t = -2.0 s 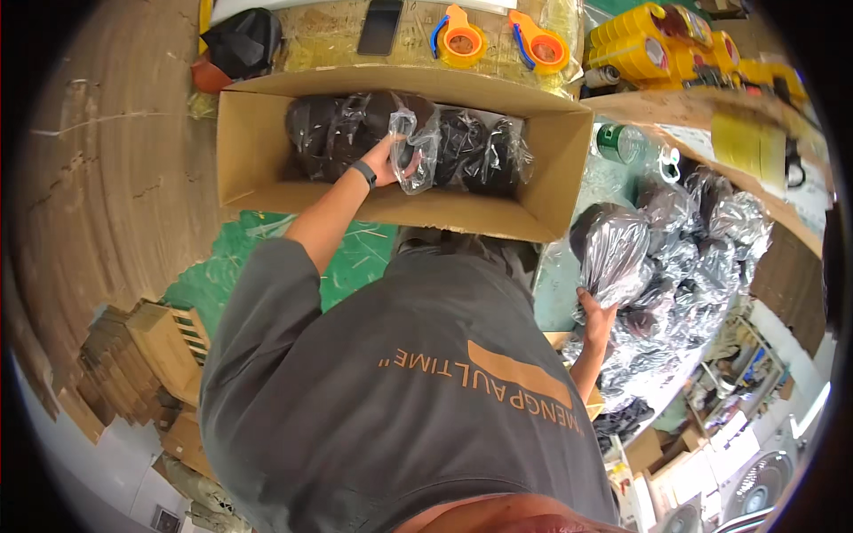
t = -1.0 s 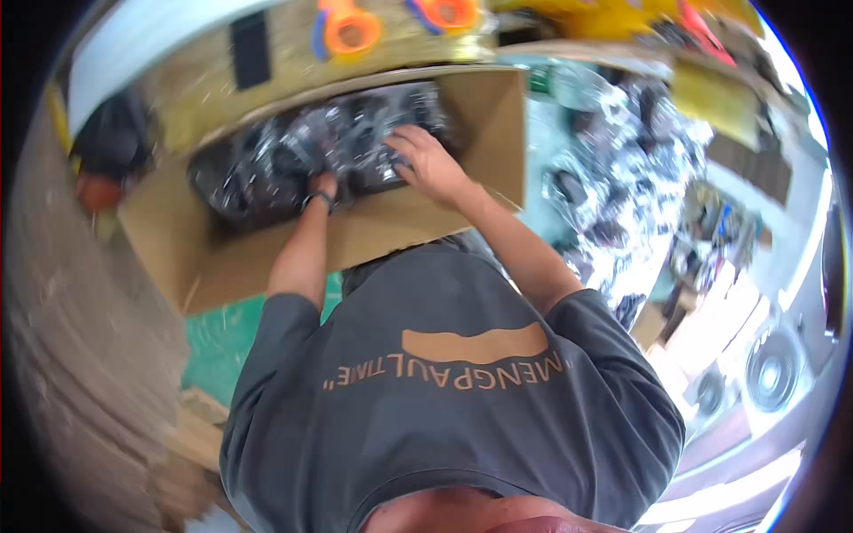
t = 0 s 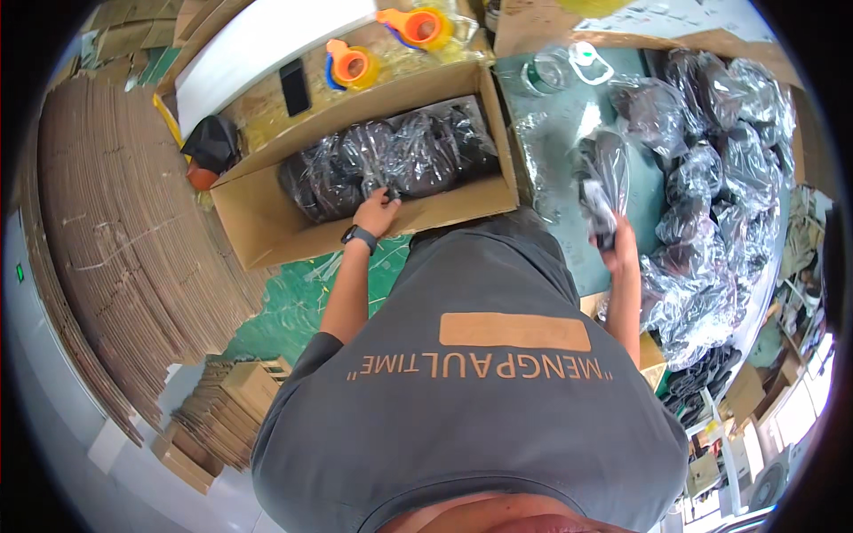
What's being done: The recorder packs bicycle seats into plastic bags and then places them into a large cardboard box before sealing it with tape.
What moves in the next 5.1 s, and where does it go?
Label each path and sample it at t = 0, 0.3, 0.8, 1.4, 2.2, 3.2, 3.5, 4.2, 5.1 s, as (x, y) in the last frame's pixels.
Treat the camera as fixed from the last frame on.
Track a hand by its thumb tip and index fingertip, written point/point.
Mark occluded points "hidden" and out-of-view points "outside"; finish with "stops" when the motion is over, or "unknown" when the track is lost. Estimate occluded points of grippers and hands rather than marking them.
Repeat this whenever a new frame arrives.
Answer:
white foam sheet: (267, 47) (267, 47) (267, 47) (267, 47) (300, 26) (392, 177) stops
bagged bicycle seat: (604, 180) (424, 157) (463, 131) (468, 125) (474, 142) hidden hidden hidden hidden
bagged bicycle seat: hidden hidden hidden hidden (637, 318) (660, 277) (639, 218) (340, 179) (309, 190)
bagged bicycle seat: hidden hidden hidden hidden hidden hidden (692, 271) (590, 178) (319, 180)
left hand: (397, 199)/(383, 188) (392, 217)/(382, 197) (331, 212)/(325, 191) (292, 78)/(286, 65) (295, 65)/(294, 59) (616, 267)/(614, 251) (580, 235)/(582, 225) (343, 231)/(327, 196) (310, 206)/(304, 197)
right hand: (608, 215)/(620, 206) (468, 198)/(471, 143) (473, 162)/(488, 125) (477, 158)/(493, 131) (572, 280)/(593, 285) (617, 301)/(622, 276) (667, 259)/(682, 291) (585, 235)/(568, 223) (360, 212)/(357, 191)

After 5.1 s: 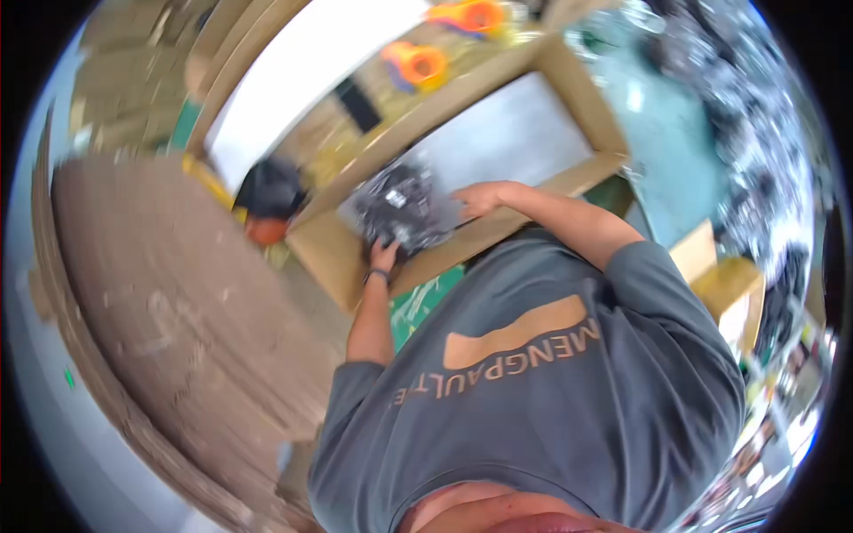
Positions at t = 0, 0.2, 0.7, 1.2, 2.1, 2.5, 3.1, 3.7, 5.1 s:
bagged bicycle seat: hidden hidden (742, 207) (717, 105) (507, 120) (454, 201) (447, 188) hidden hidden
bagged bicycle seat: hidden hidden hidden hidden (720, 183) (633, 130) (487, 151) hidden (491, 144)
bagged bicycle seat: hidden hidden hidden hidden hidden hidden hidden (753, 225) (656, 170)
left hand: (393, 241)/(380, 235) (394, 230)/(381, 226) (604, 127)/(579, 102) (729, 153)/(711, 145) (536, 191)/(519, 165) (433, 176)/(447, 169) (472, 214)/(460, 189) (633, 151)/(635, 121) (660, 201)/(622, 188)
right hand: (463, 220)/(449, 202) (618, 115)/(600, 107) (721, 201)/(733, 227) (741, 200)/(742, 188) (697, 184)/(691, 181) (672, 170)/(656, 159) (532, 188)/(516, 170) (752, 217)/(768, 241) (745, 149)/(735, 148)

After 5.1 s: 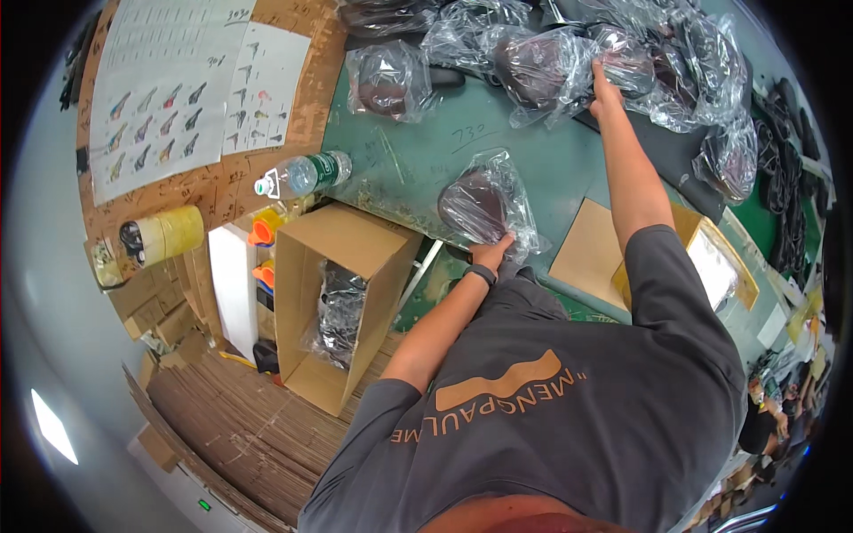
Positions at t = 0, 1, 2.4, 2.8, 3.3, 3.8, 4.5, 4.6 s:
bagged bicycle seat: (485, 207) (317, 321) hidden (358, 250) stops
bagged bicycle seat: (621, 61) (518, 182) (246, 319) (244, 401) (258, 462) (293, 382) (316, 365) (313, 365)
bagged bicycle seat: hidden hidden (522, 88) (525, 90) (400, 230) (319, 356) (337, 355) (337, 355)
left hand: (509, 233)/(475, 239) (348, 354)/(325, 329) (327, 321)/(344, 282) (298, 392)/(300, 367) (294, 432)/(288, 432) (327, 364)/(315, 375) (350, 357)/(331, 364) (343, 357)/(328, 367)
right hand: (597, 65)/(592, 73) (528, 218)/(555, 189) (536, 99)/(534, 59) (545, 118)/(548, 68) (412, 225)/(419, 216) (319, 337)/(311, 332) (319, 318)/(305, 315) (318, 263)/(305, 250)

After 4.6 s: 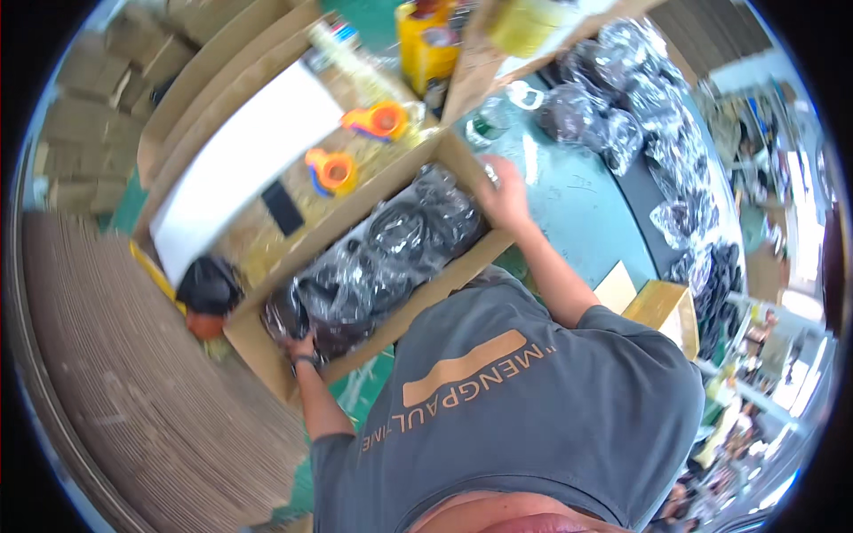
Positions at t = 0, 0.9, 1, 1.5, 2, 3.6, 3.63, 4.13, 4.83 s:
bagged bicycle seat: (570, 115) (548, 159) (548, 178) (560, 212) (492, 198) (352, 260) stops
bagged bicycle seat: hidden (635, 144) (635, 144) (622, 136) (645, 133) (419, 254) stops
bagged bicycle seat: hidden hidden hidden hidden hidden (623, 61) (624, 61) (614, 93) (551, 202)
left hand: (310, 325)/(275, 330) (543, 178)/(524, 172) (546, 183)/(531, 183) (557, 225)/(547, 224) (510, 259)/(490, 229) (485, 270)/(468, 255) (486, 271)/(469, 255) (491, 286)/(475, 266) (504, 264)/(493, 242)
right hand: (485, 185)/(487, 164) (543, 191)/(568, 181) (547, 210)/(563, 191) (608, 149)/(630, 159) (619, 168)/(624, 155) (608, 91)/(623, 82) (616, 83)/(631, 78) (606, 107)/(610, 104) (555, 229)/(568, 190)

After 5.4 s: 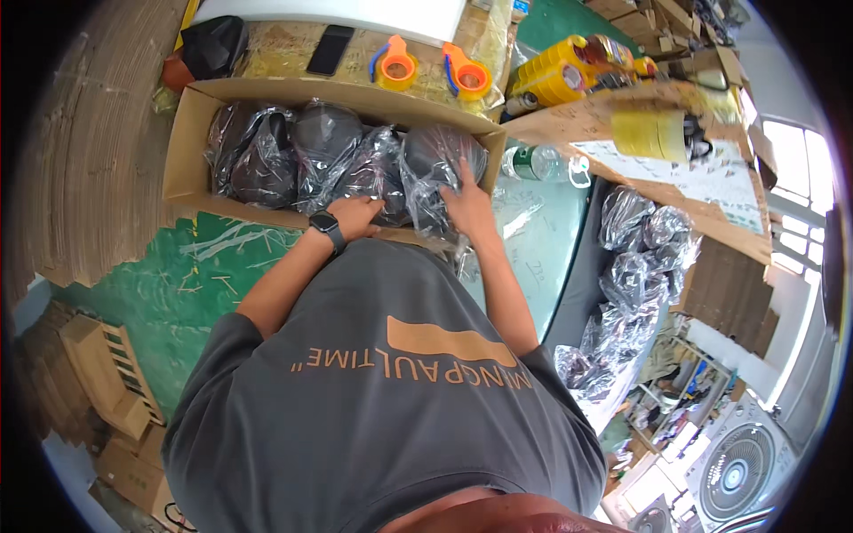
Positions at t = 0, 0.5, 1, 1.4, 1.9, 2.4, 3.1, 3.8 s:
large cardboard box: (333, 160) (333, 160) (323, 161) (318, 166) (322, 179) (322, 159) (324, 154) (316, 150)
bagged bicycle seat: (440, 163) (431, 152) (398, 137) (398, 137) (398, 137) (398, 137) hidden hidden
left hand: (377, 231)/(381, 204) (262, 181)/(260, 158) (232, 109)/(237, 115) (250, 108)/(225, 104) (253, 106)/(228, 100) (228, 217)/(234, 166) (297, 137)/(291, 105) (303, 134)/(298, 110)
right hand: (448, 193)/(470, 162) (432, 196)/(454, 166) (449, 159)/(485, 168) (418, 146)/(455, 143) (416, 150)/(453, 141) (383, 233)/(401, 213) (339, 145)/(361, 116) (335, 136)/(341, 105)

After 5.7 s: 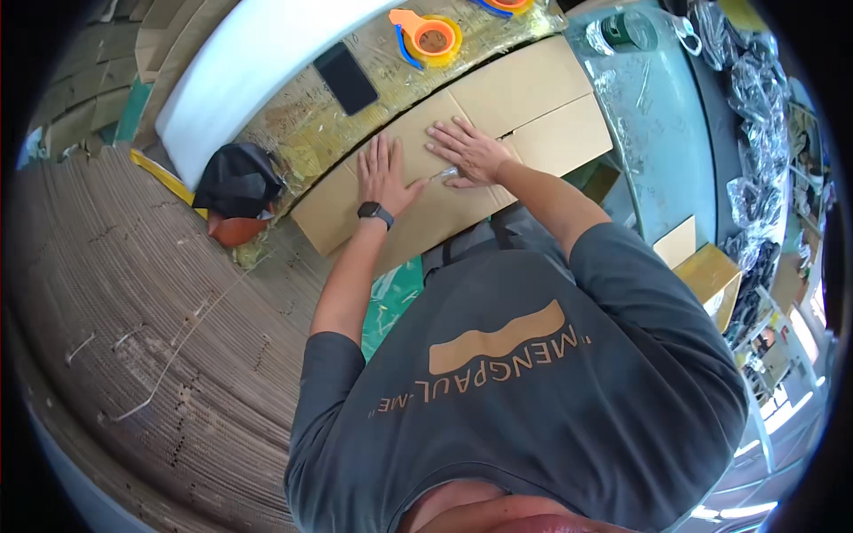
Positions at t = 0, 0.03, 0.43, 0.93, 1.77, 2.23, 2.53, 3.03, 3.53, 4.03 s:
large cardboard box: (453, 153) (453, 155) (469, 167) (477, 191) (458, 228) (447, 177) (447, 164) (456, 179) (460, 177) (513, 277)
orange and blue tape dispenser: (504, 5) (504, 5) (504, 5) outside (442, 162) (507, 267) (505, 244) (496, 256) (570, 265) (587, 322)
left hand: (425, 178)/(397, 138) (424, 179)/(396, 133) (435, 198)/(405, 134) (449, 225)/(417, 161) (459, 236)/(425, 186) (434, 187)/(396, 128) (425, 173)/(385, 128) (452, 158)/(418, 137) (451, 161)/(417, 144) (530, 315)/(525, 272)
right hand: (449, 183)/(429, 141) (450, 186)/(430, 143) (470, 198)/(458, 166) (493, 25)/(495, 18) (418, 162)/(430, 149) (500, 263)/(507, 243) (485, 227)/(496, 213) (486, 238)/(493, 230) (562, 265)/(564, 237) (612, 332)/(603, 321)

